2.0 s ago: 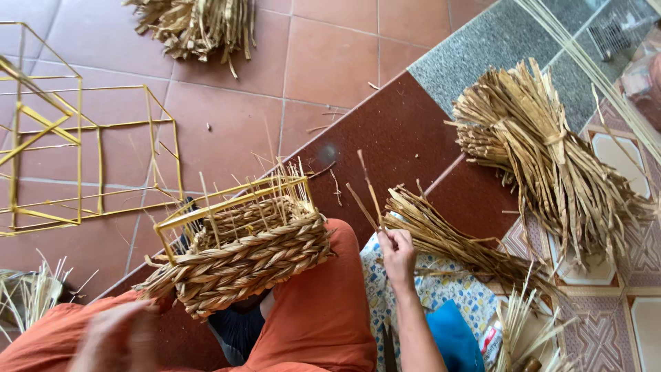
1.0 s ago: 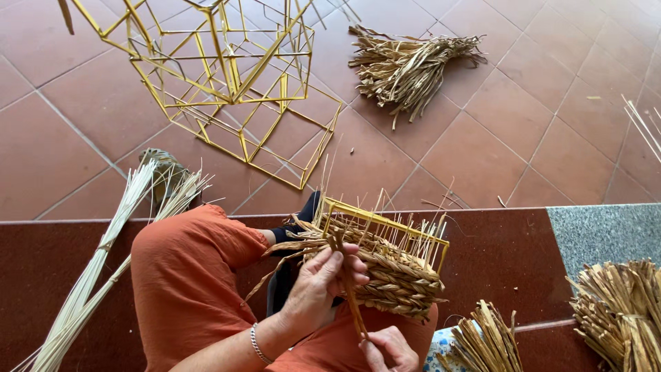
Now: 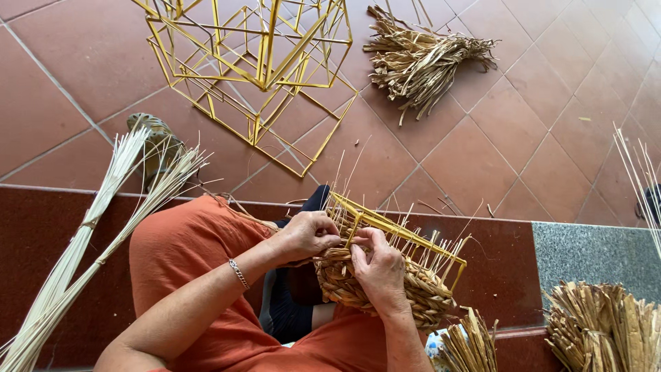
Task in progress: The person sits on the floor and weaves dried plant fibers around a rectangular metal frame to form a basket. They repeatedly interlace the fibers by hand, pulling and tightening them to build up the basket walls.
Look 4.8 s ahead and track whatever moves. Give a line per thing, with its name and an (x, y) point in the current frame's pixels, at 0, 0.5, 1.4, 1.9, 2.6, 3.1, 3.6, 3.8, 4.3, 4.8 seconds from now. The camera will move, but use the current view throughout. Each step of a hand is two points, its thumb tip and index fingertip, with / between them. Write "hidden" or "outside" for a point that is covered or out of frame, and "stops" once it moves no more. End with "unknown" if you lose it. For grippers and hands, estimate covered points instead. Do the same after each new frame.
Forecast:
partly woven basket on yellow frame: (390, 267) (389, 266) (388, 268) (388, 246) (344, 248) (350, 247) (351, 246) (350, 246) (345, 243) (354, 247)
thin brown dried fiber strands: (253, 217) (269, 220) (267, 223) (348, 217) (337, 247) (356, 251) (347, 253) (356, 241) (365, 232) (372, 235)
left hand: (337, 239)/(334, 234) (337, 247)/(339, 241) (337, 228)/(335, 219) (287, 230)/(279, 220) (267, 239)/(250, 226) (329, 263)/(352, 250) (355, 296)/(360, 291) (358, 295)/(361, 293) (375, 267)/(374, 262) (371, 273)/(377, 274)
right hand: (355, 246)/(359, 234) (354, 241)/(354, 228) (343, 239)/(347, 232) (422, 244)/(421, 233) (404, 280)/(418, 263) (401, 277)/(401, 265) (396, 280)/(398, 272) (398, 275)/(398, 271) stops

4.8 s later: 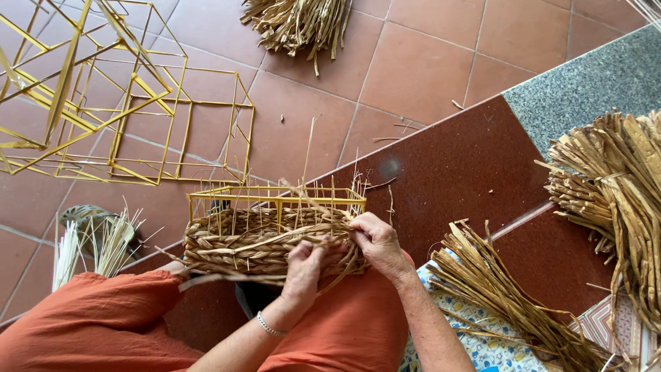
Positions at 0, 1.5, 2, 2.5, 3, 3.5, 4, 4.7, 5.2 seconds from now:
thin brown dried fiber strands: (310, 207) (244, 270) (300, 212) (301, 218) (313, 293) (309, 292) (310, 246) (311, 184) hidden
left hand: (327, 243)/(336, 241) (320, 251)/(312, 255) (318, 256)/(332, 242) (315, 229)/(327, 236) (296, 238)/(301, 222) (310, 261)/(303, 241) (311, 250)/(309, 242) (307, 248)/(308, 217) (326, 230)/(321, 234)
right hand: (352, 231)/(349, 224) (350, 231)/(342, 224) (348, 233)/(344, 226) (348, 233)/(343, 224) (339, 239)/(340, 237) (337, 227)/(343, 219) (336, 251)/(326, 234) (336, 227)/(336, 228) (338, 231)/(338, 228)

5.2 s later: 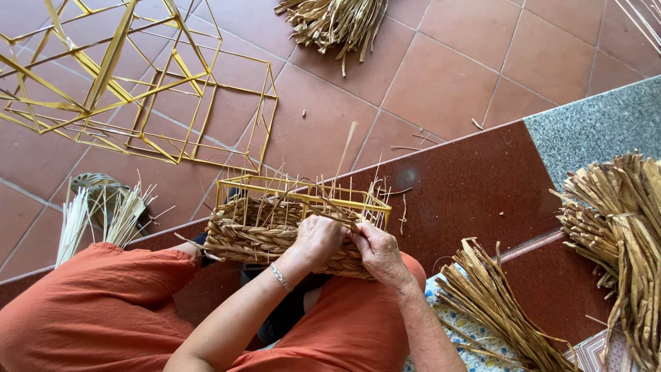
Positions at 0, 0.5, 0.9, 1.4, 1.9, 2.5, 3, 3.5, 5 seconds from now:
long thick tan dried fiber strand: hidden hidden hidden hidden hidden (418, 285) (319, 260) hidden (223, 250)
left hand: (338, 230)/(332, 234) (332, 247)/(338, 246) (314, 245)/(319, 217) (307, 246)/(303, 241) (299, 242)/(294, 237) (314, 257)/(317, 246) (269, 235)/(289, 233) unknown
right hand: (353, 233)/(353, 230) (345, 232)/(344, 221) (341, 240)/(341, 236) (339, 228)/(344, 228) (441, 276)/(444, 273) (425, 297)/(428, 295) (366, 264)/(364, 260) (348, 232)/(350, 226) (346, 234)/(340, 227)

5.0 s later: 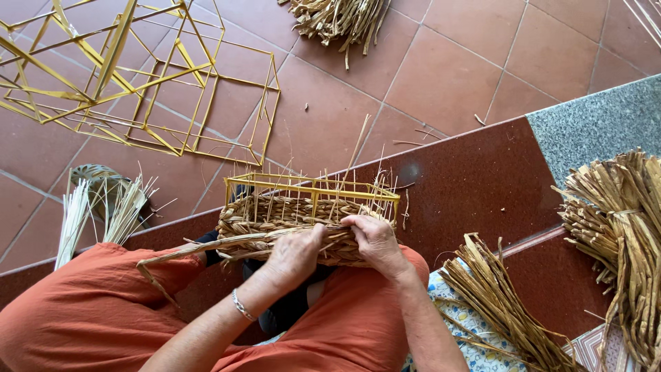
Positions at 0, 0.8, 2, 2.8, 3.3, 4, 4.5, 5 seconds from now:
long thick tan dried fiber strand: (227, 244) (225, 246) (226, 264) (267, 280) (203, 299) (233, 203) (246, 179) (238, 210)
left hand: (316, 242)/(316, 239) (308, 243)/(320, 229) (339, 208)/(336, 214) (306, 227)/(311, 219) (304, 259)/(302, 234) (313, 235)/(318, 220) (339, 210)/(330, 204) (321, 244)/(320, 228)
right hand: (350, 228)/(344, 221) (346, 231)/(344, 222) (350, 221)/(350, 219) (339, 226)/(341, 226) (338, 222)/(344, 208) (335, 229)/(332, 220) (340, 224)/(337, 216) (330, 224)/(327, 219)

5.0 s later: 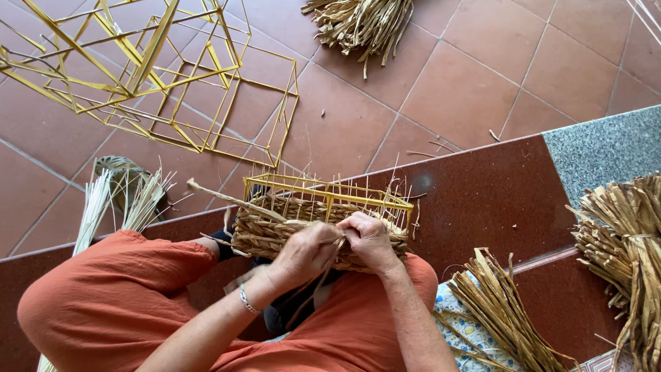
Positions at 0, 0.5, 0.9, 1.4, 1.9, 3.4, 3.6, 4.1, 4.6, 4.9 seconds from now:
long thick tan dried fiber strand: (253, 209) (215, 227) (239, 221) (240, 225) (236, 229) (238, 238) (235, 240) (222, 245) (220, 248) (215, 247)
left hand: (332, 247)/(332, 232) (321, 244)/(313, 226) (314, 256)/(312, 246) (319, 236)/(317, 227) (321, 233)/(327, 221) (322, 214)/(325, 198) (322, 216)/(322, 205) (294, 216)/(296, 217) (263, 210)/(266, 220) (263, 223)/(270, 220)
right hand: (341, 228)/(339, 223) (344, 221)/(354, 198) (337, 230)/(332, 220) (335, 235)/(333, 227) (337, 220)/(347, 204) (351, 207)/(352, 205) (406, 203)/(403, 198) (377, 217)/(415, 200) (379, 219)/(410, 203) (378, 219)/(410, 203)

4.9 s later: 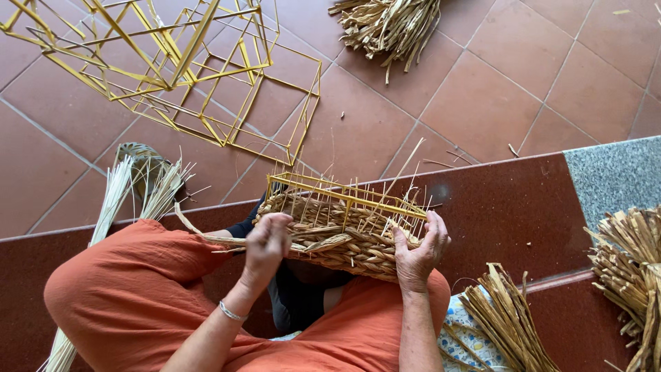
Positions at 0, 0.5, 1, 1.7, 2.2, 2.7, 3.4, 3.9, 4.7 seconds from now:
long thick tan dried fiber strand: (232, 242) (254, 240) (236, 237) (263, 197) (261, 211) (229, 226) (235, 223) (214, 268) (293, 293)
left hand: (281, 221)/(287, 219) (167, 201)/(185, 199) (300, 257)/(301, 241) (333, 217)/(327, 214) (328, 246)/(327, 234) (306, 243)/(296, 224) (310, 249)/(321, 232) (316, 218)/(318, 225) (320, 234)/(315, 223)
right hand: (394, 226)/(428, 213) (344, 229)/(339, 217) (345, 228)/(340, 214) (345, 228)/(341, 222) (334, 227)/(331, 224) (334, 219)/(338, 204) (331, 224)/(327, 217) (331, 225)/(328, 217) (333, 224)/(332, 211)

